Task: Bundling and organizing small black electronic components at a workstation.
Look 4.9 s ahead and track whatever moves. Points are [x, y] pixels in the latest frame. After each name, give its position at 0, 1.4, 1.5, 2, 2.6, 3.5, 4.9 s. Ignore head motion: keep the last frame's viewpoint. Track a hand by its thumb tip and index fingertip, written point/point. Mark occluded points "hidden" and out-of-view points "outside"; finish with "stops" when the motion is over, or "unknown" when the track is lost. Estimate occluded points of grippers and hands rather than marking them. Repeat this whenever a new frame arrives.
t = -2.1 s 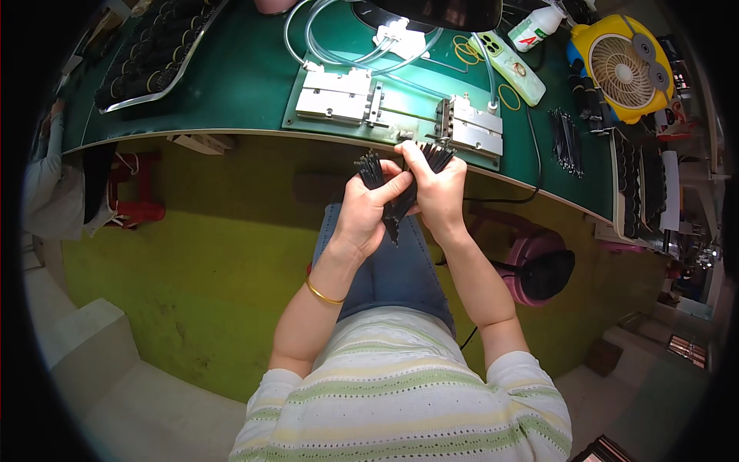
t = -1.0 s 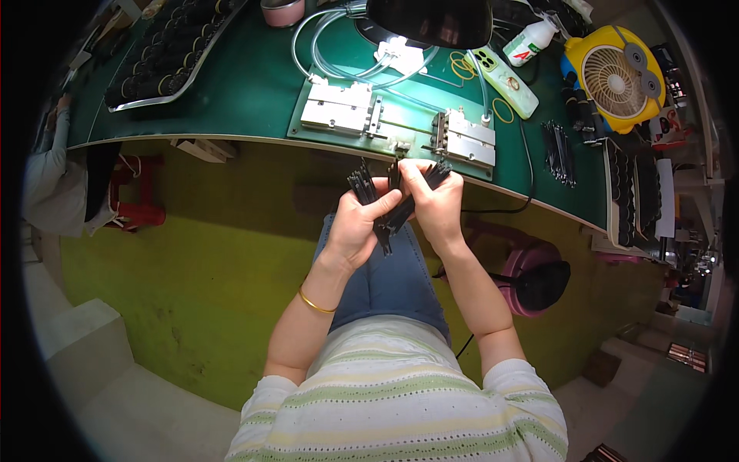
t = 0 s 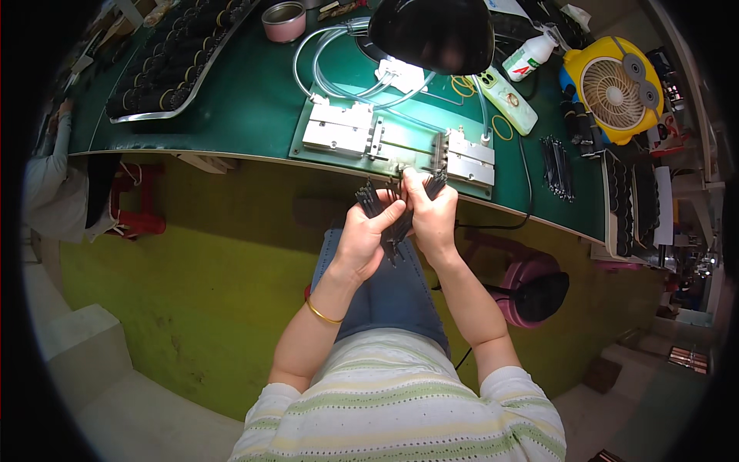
bundle of thin black components: [394, 223] [394, 224] [395, 224] [396, 223] [397, 225] [486, 423] hidden
left hand: [402, 205]/[403, 201] [403, 200]/[399, 203] [403, 200]/[400, 203] [404, 196]/[401, 202] [405, 196]/[402, 202] [499, 440]/[505, 425] outside/[534, 456]
right hand: [409, 175]/[401, 186] [406, 176]/[399, 184] [406, 176]/[399, 184] [407, 174]/[399, 187] [406, 172]/[397, 177] [551, 142]/[567, 150] [430, 280]/[428, 271]

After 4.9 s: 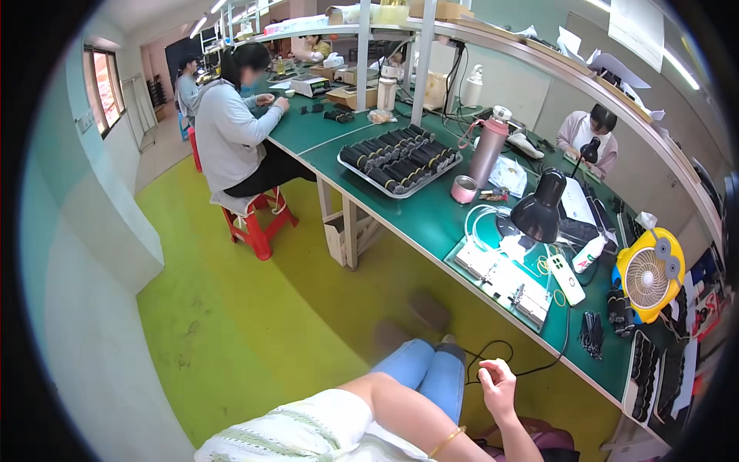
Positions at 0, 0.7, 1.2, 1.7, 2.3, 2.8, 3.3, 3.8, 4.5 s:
bundle of thin black components: hidden [440, 381] [410, 424] [461, 332] [475, 311] stops
left hand: outside [441, 396]/[441, 402] [420, 423]/[421, 424] [466, 350]/[470, 347] [483, 323]/[487, 320] stops
right hand: [481, 371]/[481, 367] [443, 381]/[426, 382] [415, 394]/[414, 386] [475, 327]/[469, 332] [491, 305]/[486, 307] stops

